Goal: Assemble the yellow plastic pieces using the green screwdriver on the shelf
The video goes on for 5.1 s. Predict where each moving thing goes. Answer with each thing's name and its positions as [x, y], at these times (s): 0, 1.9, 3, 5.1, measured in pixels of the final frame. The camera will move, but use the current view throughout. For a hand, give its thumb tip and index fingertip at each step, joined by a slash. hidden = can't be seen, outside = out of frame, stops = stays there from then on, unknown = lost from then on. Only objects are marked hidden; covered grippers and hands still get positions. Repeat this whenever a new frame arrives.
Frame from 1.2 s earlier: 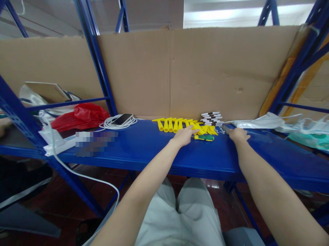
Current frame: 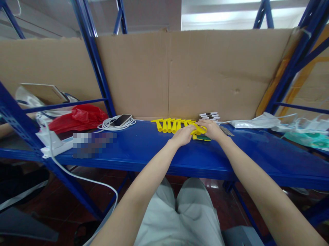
left hand: [190, 134]/[197, 129] [191, 134]/[199, 130] [191, 135]/[197, 123] [149, 125]/[148, 122]

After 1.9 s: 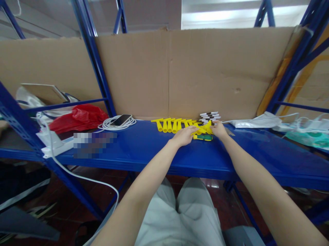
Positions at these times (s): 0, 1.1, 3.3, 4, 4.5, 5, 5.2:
yellow plastic scraper handle: [159, 125] [159, 125] [154, 126] [152, 124] [151, 121] [150, 118] [153, 115]
yellow plastic scraper handle: [203, 128] [196, 128] stops
left hand: [191, 134]/[200, 130] [191, 135]/[198, 122] [149, 124]/[149, 121] [157, 132]/[158, 128] unknown

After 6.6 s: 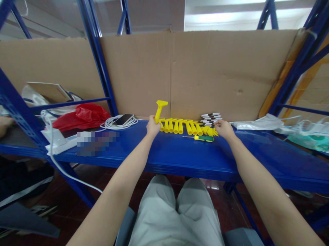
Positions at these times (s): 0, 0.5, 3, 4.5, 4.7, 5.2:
yellow plastic scraper handle: [159, 111] [164, 115] [171, 122] [176, 133] stops
green and yellow screwdriver: [204, 138] [204, 138] [231, 140] stops
metal scraper blade: hidden hidden hidden hidden [230, 119] [189, 123]
left hand: [158, 123]/[156, 117] [163, 121]/[162, 120] [172, 126]/[170, 126] [183, 133]/[182, 128] [185, 134]/[184, 130] [185, 131]/[184, 128]
right hand: [216, 126]/[213, 126] [207, 127]/[205, 128] [231, 135]/[238, 133] unknown

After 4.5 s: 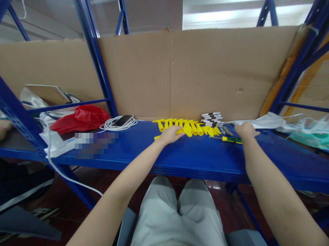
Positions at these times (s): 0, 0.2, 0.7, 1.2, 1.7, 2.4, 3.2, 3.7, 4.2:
metal scraper blade: hidden [231, 118] [189, 123] [191, 127] [188, 127] [190, 127] [191, 129] [193, 130] [198, 133]
left hand: [184, 133]/[182, 128] [185, 134]/[184, 130] [185, 131]/[184, 128] [184, 132]/[184, 127] [183, 133]/[183, 129] [184, 132]/[185, 122] [185, 134]/[190, 129] [187, 134]/[192, 131] [191, 135]/[197, 131]

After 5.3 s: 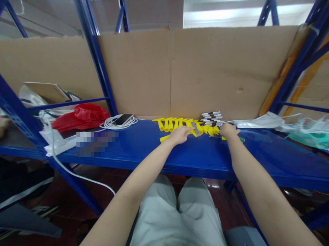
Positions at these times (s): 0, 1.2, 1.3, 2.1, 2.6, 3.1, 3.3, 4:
yellow plastic clamp plate: [216, 130] [216, 129] [216, 129] [217, 125] [212, 127] [203, 124] [200, 123] [193, 127]
left hand: [189, 133]/[195, 128] [189, 133]/[195, 129] [189, 133]/[195, 129] [189, 133]/[195, 129] [190, 134]/[195, 129] [190, 134]/[195, 130] [190, 134]/[195, 130] [189, 132]/[189, 121]

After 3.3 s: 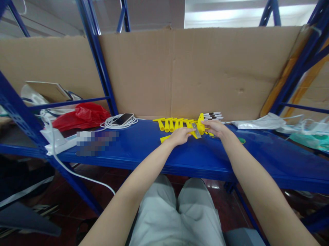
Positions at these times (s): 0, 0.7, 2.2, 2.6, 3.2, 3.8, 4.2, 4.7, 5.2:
yellow plastic clamp plate: [200, 124] [194, 127] [194, 132] [194, 132] [195, 135] [195, 136] [197, 138] [196, 137] [194, 129]
left hand: [190, 134]/[196, 130] [189, 133]/[190, 121] [190, 134]/[194, 130] [190, 135]/[194, 131] [190, 137]/[194, 133] [190, 138]/[195, 135] [191, 138]/[196, 135] [191, 137]/[196, 134] [189, 133]/[194, 129]
right hand: [201, 123]/[201, 122] [193, 126]/[197, 128] [223, 130]/[220, 128] [220, 131]/[219, 130] [219, 133]/[220, 130] [202, 127]/[201, 128] [195, 129]/[195, 131] [195, 129]/[194, 130] [195, 123]/[196, 121]

